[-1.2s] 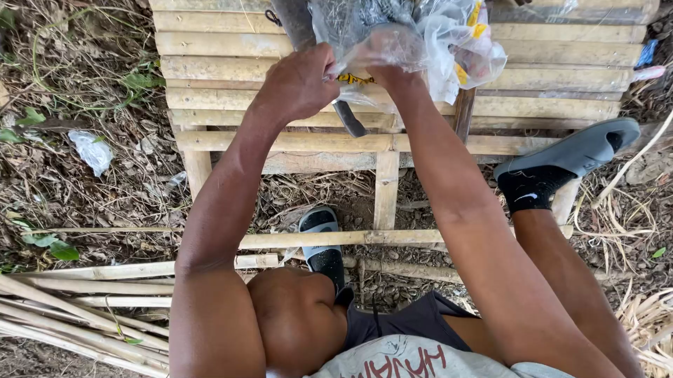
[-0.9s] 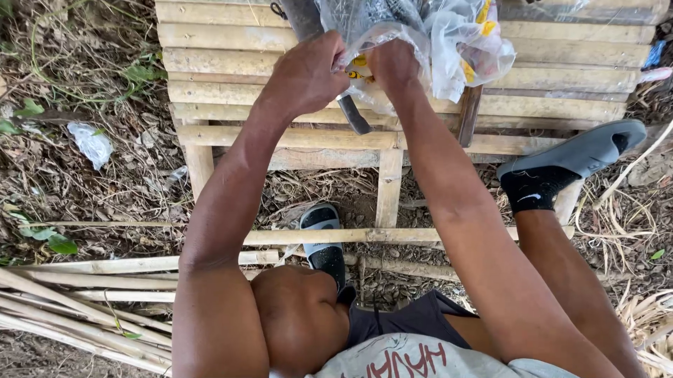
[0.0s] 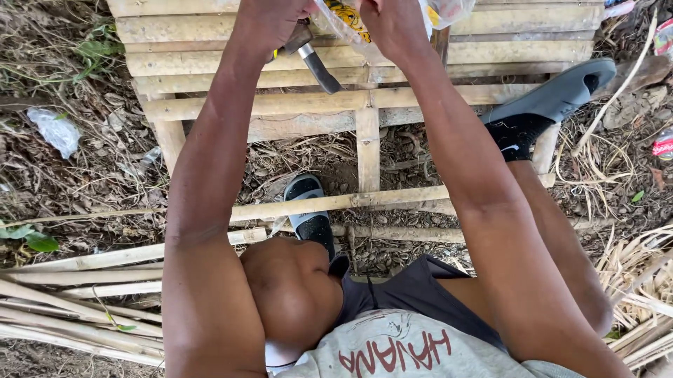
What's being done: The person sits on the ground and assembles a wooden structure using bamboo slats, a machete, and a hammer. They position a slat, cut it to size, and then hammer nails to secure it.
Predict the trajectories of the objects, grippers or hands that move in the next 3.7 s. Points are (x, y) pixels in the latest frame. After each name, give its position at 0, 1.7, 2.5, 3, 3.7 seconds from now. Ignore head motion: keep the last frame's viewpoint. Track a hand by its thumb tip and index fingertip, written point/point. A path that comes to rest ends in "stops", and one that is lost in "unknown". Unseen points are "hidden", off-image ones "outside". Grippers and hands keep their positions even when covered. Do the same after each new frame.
greenish bamboo slat: hidden (140, 268) (161, 274) (287, 166) (348, 109)
clear plastic bag of nails: (347, 21) hidden outside stops
left hand: (310, 1)/(305, 11) (107, 220)/(100, 212) (127, 283)/(145, 269) (298, 208)/(322, 171) (224, 122)/(231, 111)
right hand: (369, 1)/(374, 0) (518, 125)/(521, 125) (393, 151)/(395, 126) (496, 106)/(501, 76) (524, 104)/(516, 107)

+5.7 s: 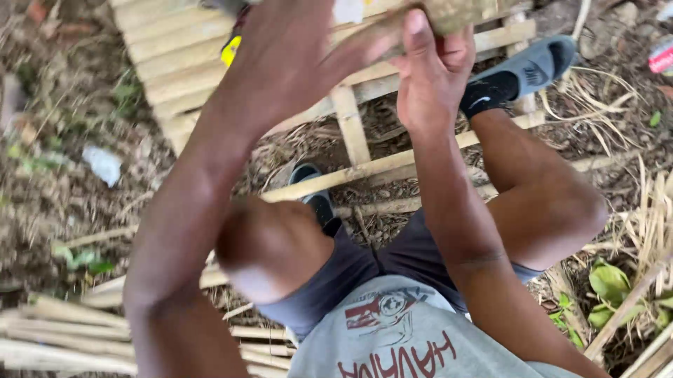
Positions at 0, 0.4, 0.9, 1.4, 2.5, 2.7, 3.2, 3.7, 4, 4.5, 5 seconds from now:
greenish bamboo slat: (436, 21) (377, 98) (363, 95) (445, 51) (311, 121) (324, 116) (337, 113) (342, 108) (341, 109) (341, 110) (342, 102)
left hand: (338, 88)/(333, 14) (297, 141)/(299, 112) (270, 127)/(271, 101) (315, 143)/(303, 121) (162, 155)/(163, 152) (172, 151)/(169, 149) (171, 151)/(166, 146) (167, 153)/(166, 144) (171, 149)/(168, 144) (170, 151)/(164, 144) (174, 143)/(170, 140)
right hand: (410, 33)/(415, 30) (387, 94)/(380, 100) (398, 95)/(393, 103) (472, 40)/(453, 32) (326, 135)/(319, 112) (326, 133)/(320, 108) (386, 116)/(386, 89) (383, 110)/(381, 85) stops

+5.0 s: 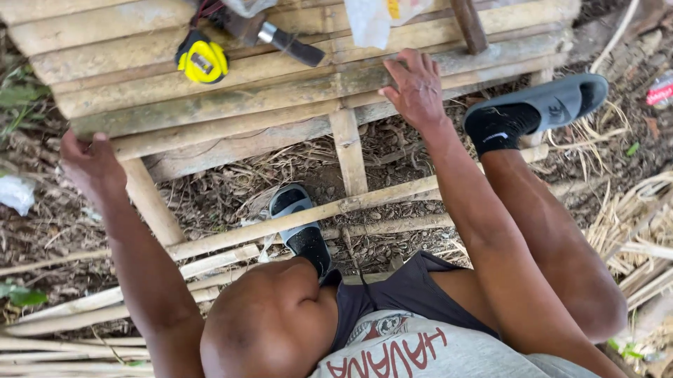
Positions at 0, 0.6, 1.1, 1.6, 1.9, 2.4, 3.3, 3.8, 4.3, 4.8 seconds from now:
greenish bamboo slat: (334, 86) (302, 91) (302, 86) (305, 85) (315, 84) (333, 77) (336, 78) (310, 78) stops
machete with black handle: (265, 31) (265, 31) (265, 31) (265, 31) (265, 31) (265, 31) (265, 31) (274, 21) (300, 38) (399, 120)
left hand: (101, 140)/(94, 135) (109, 136)/(105, 137) (103, 131)/(112, 136) (106, 128)/(108, 127) (107, 127)/(99, 124) (144, 122)/(116, 111) (310, 120)/(303, 87) (265, 56)/(263, 24) unknown
right hand: (381, 92)/(386, 62) (379, 83)/(384, 56) (379, 81)/(382, 53) (381, 80)/(385, 51) (384, 79)/(391, 51) (388, 71)/(392, 49) (391, 72)/(397, 58) (307, 50)/outside (361, 99)/(358, 50) (456, 191)/(464, 176)

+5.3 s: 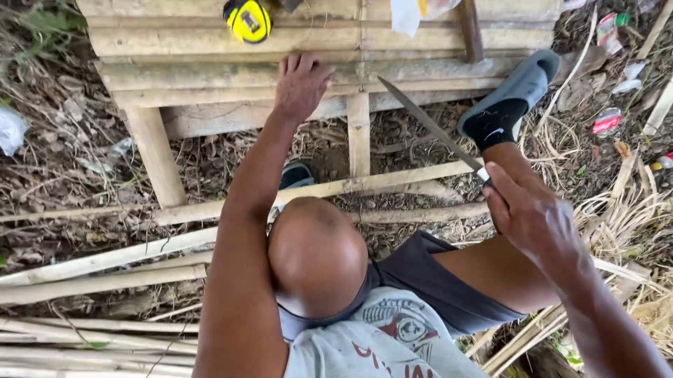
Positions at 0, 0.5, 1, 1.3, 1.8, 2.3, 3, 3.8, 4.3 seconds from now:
greenish bamboo slat: (342, 73) (338, 70) (339, 69) (350, 72) (337, 71) (362, 74) (355, 90) (346, 84) (346, 81)
machete with black handle: (440, 133) (434, 124) (435, 117) (441, 111) (434, 97) (476, 90) (440, 111) (441, 116) (438, 125)
left hand: (330, 81)/(333, 69) (332, 77)/(332, 70) (331, 82)/(335, 70) (321, 81)/(321, 75) (130, 78)/(108, 61) (128, 74)/(119, 76) (140, 49)/(117, 59) (150, 62)/(130, 71) (154, 60)/(130, 70)
right hand: (487, 190)/(490, 166) (484, 179)/(485, 152) (489, 173)/(489, 144) (500, 163)/(499, 132) (494, 127)/(495, 101) (540, 117)/(535, 79) (494, 151)/(495, 136) (524, 168)/(512, 144) (509, 179)/(502, 149)

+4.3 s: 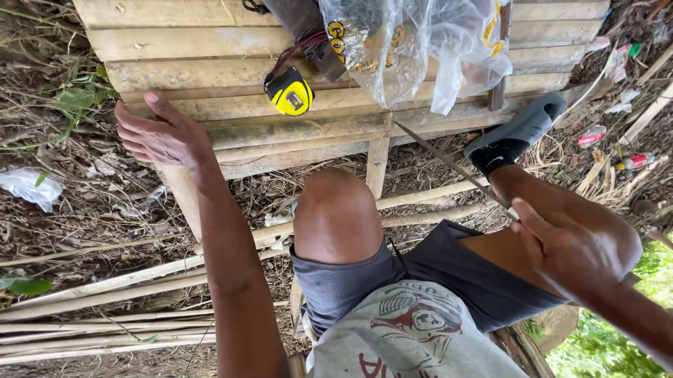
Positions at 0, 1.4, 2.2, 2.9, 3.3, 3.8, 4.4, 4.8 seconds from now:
greenish bamboo slat: (368, 123) (362, 118) (359, 121) (358, 119) stops
machete with black handle: (461, 171) (461, 160) (448, 170) (452, 164) (449, 164) (430, 189) (459, 133) (448, 166)
left hand: (148, 99)/(118, 106) (192, 83)/(138, 80) (193, 89)/(141, 84) (190, 88)/(138, 83) (185, 90)/(133, 85) (188, 82)/(134, 74) (327, 148)/(334, 125) (331, 130)/(345, 119)
right hand: (524, 232)/(519, 203) (520, 222)/(526, 195) (507, 220)/(506, 212) (504, 222)/(509, 196) (502, 217)/(505, 196) (478, 239)/(462, 240) (538, 192)/(530, 158) (508, 225)/(513, 224)

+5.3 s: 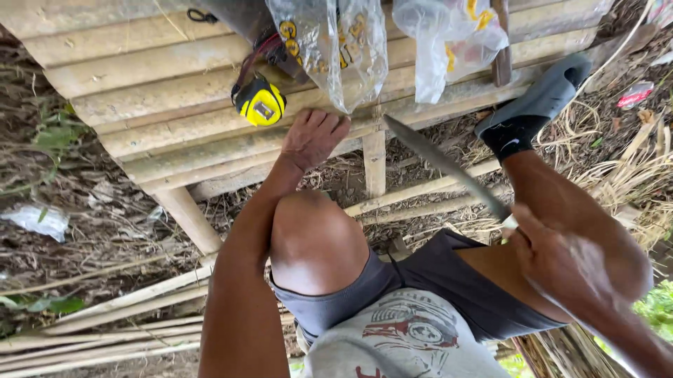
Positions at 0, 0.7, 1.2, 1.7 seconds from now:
machete with black handle: (452, 170) (424, 192) (419, 198) (445, 120)
right hand: (516, 242)/(517, 214) (465, 247)/(453, 234) (458, 250)/(440, 240) (469, 216)/(467, 189)

